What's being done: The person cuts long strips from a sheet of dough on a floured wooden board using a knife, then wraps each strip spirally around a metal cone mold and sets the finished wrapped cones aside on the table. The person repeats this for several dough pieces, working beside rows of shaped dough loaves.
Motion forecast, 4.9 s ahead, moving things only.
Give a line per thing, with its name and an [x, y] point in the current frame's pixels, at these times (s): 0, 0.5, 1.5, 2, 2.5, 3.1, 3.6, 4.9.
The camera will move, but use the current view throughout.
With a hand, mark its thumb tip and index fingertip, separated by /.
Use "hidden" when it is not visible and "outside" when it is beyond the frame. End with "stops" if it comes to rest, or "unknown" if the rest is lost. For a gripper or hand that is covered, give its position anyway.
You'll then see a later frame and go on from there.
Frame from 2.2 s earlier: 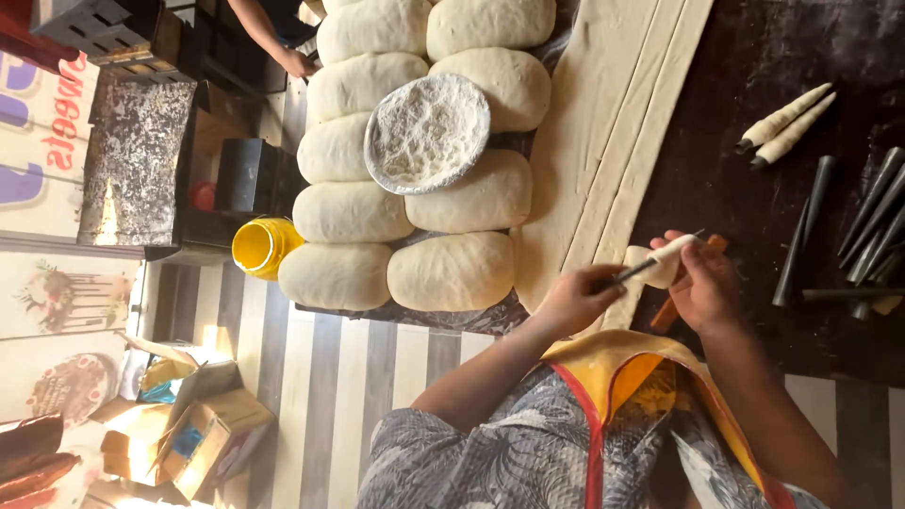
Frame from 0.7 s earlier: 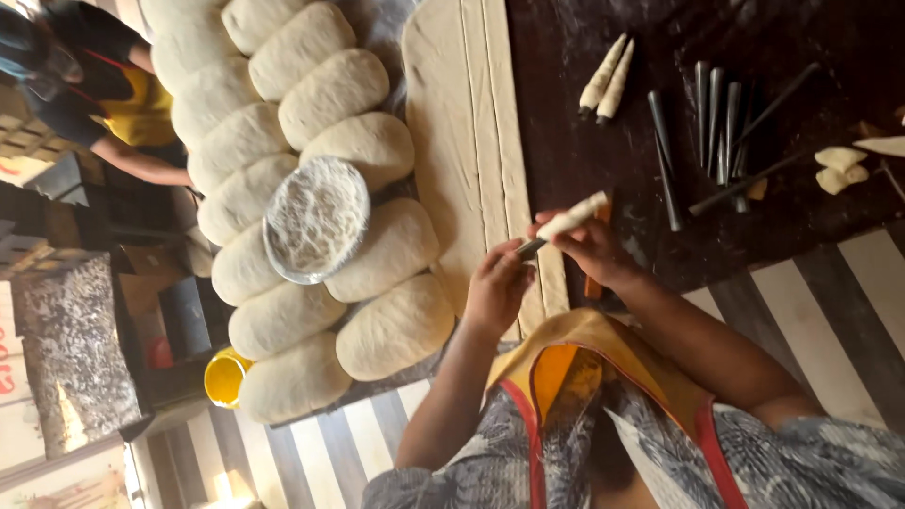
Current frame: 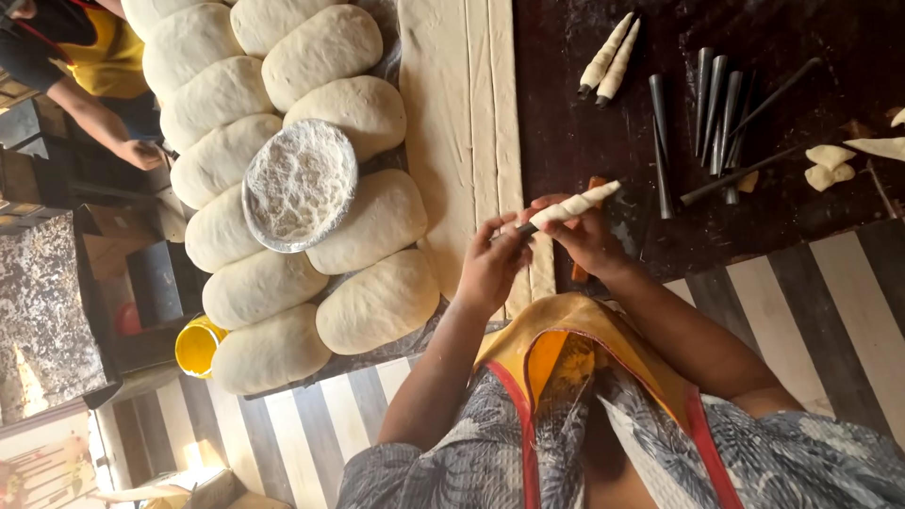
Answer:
metal cone mold: [568, 209] [573, 200] [577, 199] [580, 199] [572, 199] [550, 209] [553, 182] [588, 41]
metal cone mold: [659, 116] [659, 116] [659, 116] [659, 116] [659, 116] [659, 116] [659, 116] [638, 99]
left hand: [510, 235]/[510, 227] [516, 235]/[517, 227] [517, 234]/[519, 229] [521, 234]/[519, 228] [519, 236]/[514, 229] [543, 237]/[536, 213] [569, 201]/[552, 190] [565, 164]/[564, 139]
right hand: [547, 227]/[537, 205] [544, 231]/[533, 212] [542, 236]/[531, 213] [537, 240]/[526, 218] [539, 238]/[530, 226] [526, 257]/[524, 252] [564, 217]/[550, 216] [632, 136]/[649, 89]

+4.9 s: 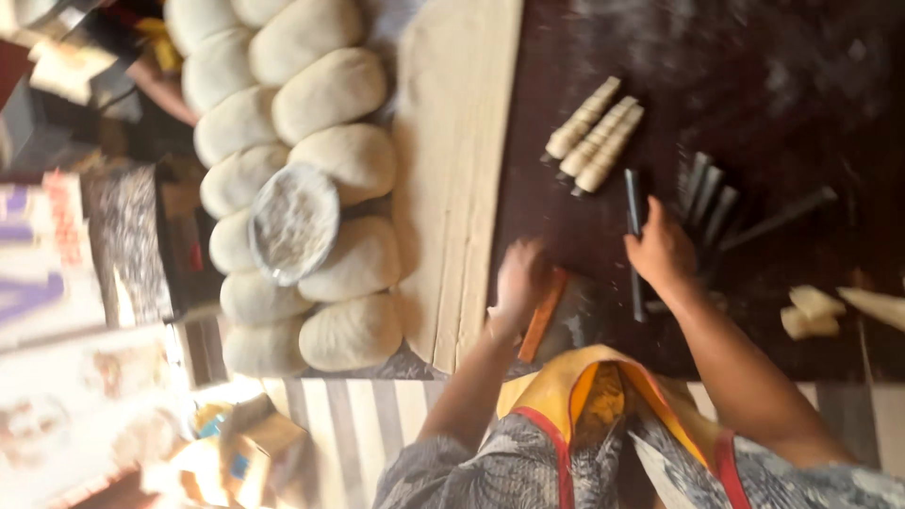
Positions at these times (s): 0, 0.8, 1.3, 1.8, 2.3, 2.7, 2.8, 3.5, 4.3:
metal cone mold: [635, 208] [512, 287] [438, 335] [490, 354] [488, 360] [497, 354] [486, 373] [500, 356] [499, 345]
long dough strip: hidden [484, 357] [501, 362] [502, 375] [509, 396] [512, 387] [517, 384] [499, 396] [487, 393]
left hand: [547, 264]/[548, 242] [474, 332]/[468, 309] [439, 358]/[439, 343] [464, 370]/[471, 349] [475, 373]/[478, 359] [474, 375]/[481, 354] [472, 375]/[490, 370] [475, 377]/[478, 355] [459, 347]/[469, 355]
right hand: [627, 238]/[652, 196] [517, 314]/[514, 308] [515, 329]/[523, 323] [518, 340]/[516, 326] [517, 343]/[516, 331] [533, 334]/[525, 323] [538, 332]/[529, 321] [515, 343]/[505, 324] [504, 348]/[497, 334]

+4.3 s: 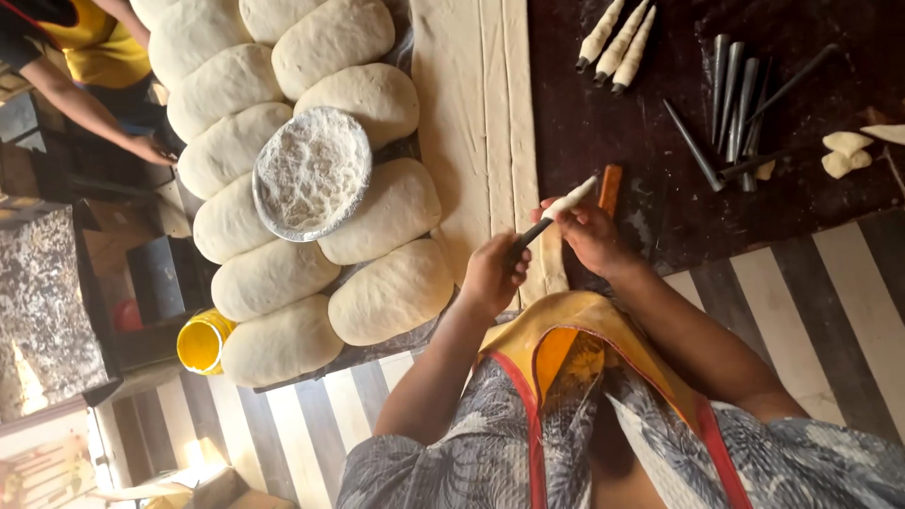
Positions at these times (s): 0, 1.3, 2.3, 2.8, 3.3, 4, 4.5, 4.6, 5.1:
metal cone mold: [553, 215] [559, 214] [582, 206] [585, 200] [587, 180] [629, 165] [623, 145] [612, 148] [650, 123]
long dough strip: [552, 262] [532, 270] [533, 270] [535, 271] [540, 271] hidden hidden hidden hidden
left hand: [507, 234]/[518, 242] [517, 241]/[516, 239] [527, 239]/[519, 230] [529, 235]/[524, 232] [528, 229]/[528, 230] [555, 222]/[551, 220] [598, 203]/[579, 174] [583, 192]/[565, 184] [603, 178]/[589, 160]
right hand: [558, 218]/[545, 210] [544, 232]/[535, 218] [543, 239]/[535, 221] [547, 235]/[538, 216] [553, 228]/[544, 218] [578, 211]/[569, 205] [578, 226]/[571, 218] [583, 223]/[577, 221] [603, 209]/[592, 193]

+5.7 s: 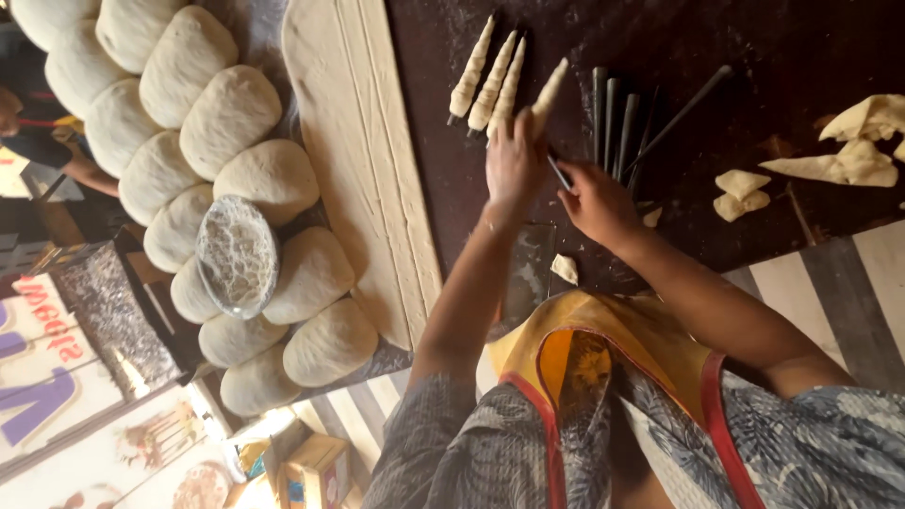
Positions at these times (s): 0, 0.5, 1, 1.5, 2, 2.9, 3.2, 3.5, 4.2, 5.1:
metal cone mold: [547, 96] [534, 124] stops
metal cone mold: [561, 175] [523, 224] [382, 280] [384, 291] [392, 284] [392, 331] [396, 345] [393, 343] [399, 348] [398, 368]
long dough strip: [400, 163] [400, 163] [400, 163] [440, 176] [476, 272] [465, 315] [467, 320] [457, 321] [469, 319] [466, 320]
left hand: [546, 137]/[526, 108] [532, 241]/[518, 219] [429, 291]/[425, 275] [430, 302]/[430, 287] [435, 288]/[437, 276] [416, 319]/[414, 300] [414, 327]/[414, 309] [416, 325]/[420, 310] [423, 332]/[420, 313] [412, 344]/[438, 338]
right hand: [557, 194]/[558, 162] [538, 229]/[535, 194] [434, 187]/[442, 178] [432, 129]/[424, 126] [498, 303]/[499, 283] [456, 264]/[448, 248] [454, 276]/[444, 271] [446, 283]/[433, 275] [451, 276]/[443, 263] [446, 284]/[439, 273]

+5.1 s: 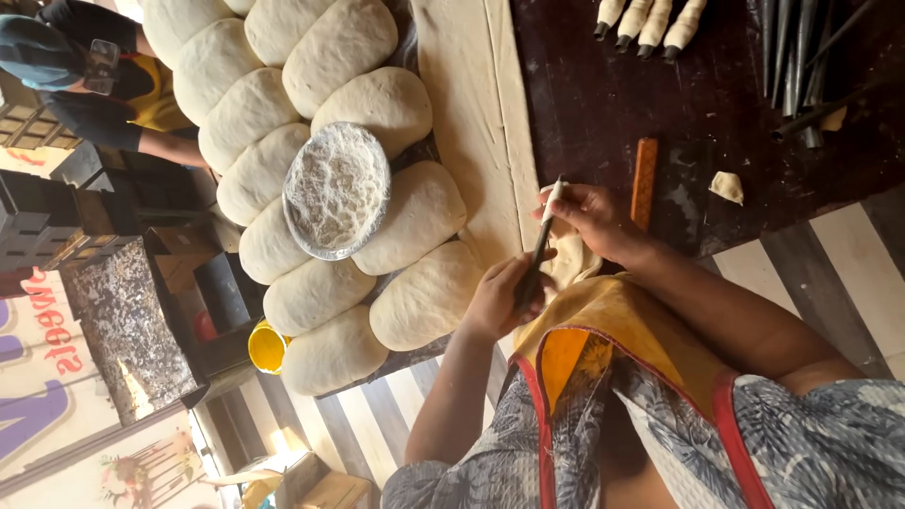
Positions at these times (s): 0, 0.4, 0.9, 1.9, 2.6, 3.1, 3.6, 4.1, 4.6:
metal cone mold: [540, 240] [549, 221] [549, 212] [556, 209] [562, 209] [569, 208] [570, 199] [569, 195] [560, 187]
long dough strip: [568, 252] [564, 259] [559, 260] [556, 260] [551, 264] [553, 266] stops
left hand: [523, 257]/[550, 254] [533, 255]/[530, 236] [513, 248]/[513, 236] [501, 234]/[518, 236] [510, 236]/[515, 236] [512, 234]/[515, 234] [520, 237]/[517, 234] stops
right hand: [554, 205]/[542, 198] [555, 212]/[540, 200] [556, 211]/[541, 200] [551, 220]/[540, 206] [546, 226]/[535, 215] [545, 229]/[535, 210] [542, 232]/[533, 215] stops

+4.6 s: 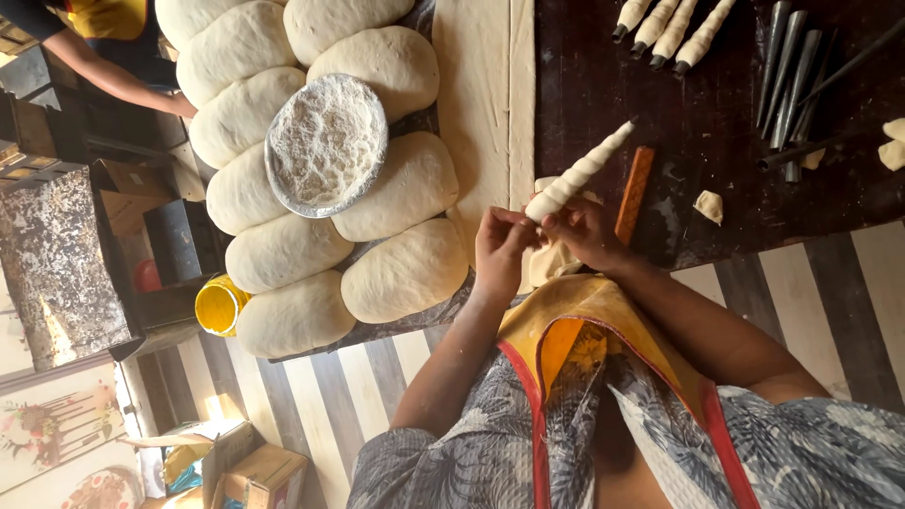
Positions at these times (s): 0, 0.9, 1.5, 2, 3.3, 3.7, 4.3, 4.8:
metal cone mold: [577, 175] [542, 205] [574, 157] [665, 112] [711, 42] stops
metal cone mold: [805, 150] [805, 150] [805, 150] [805, 150] [464, 189] [476, 201] [522, 199] [528, 210]
long dough strip: [552, 259] [550, 265] [518, 209] [518, 209] [518, 209] [523, 227] [546, 221] [556, 216]
left hand: [526, 221]/[521, 221] [539, 225]/[527, 203] [586, 176]/[571, 163] [677, 136]/[663, 110] [485, 213]/[479, 196] [482, 240]/[478, 220] [498, 224]/[497, 209] [517, 244]/[514, 223]
right hand: [546, 220]/[534, 204] [532, 239]/[525, 237] [580, 201]/[564, 202] [649, 165]/[647, 154] [559, 184]/[555, 182] [537, 193]/[541, 190] [548, 186]/[541, 175] [551, 187]/[543, 188]

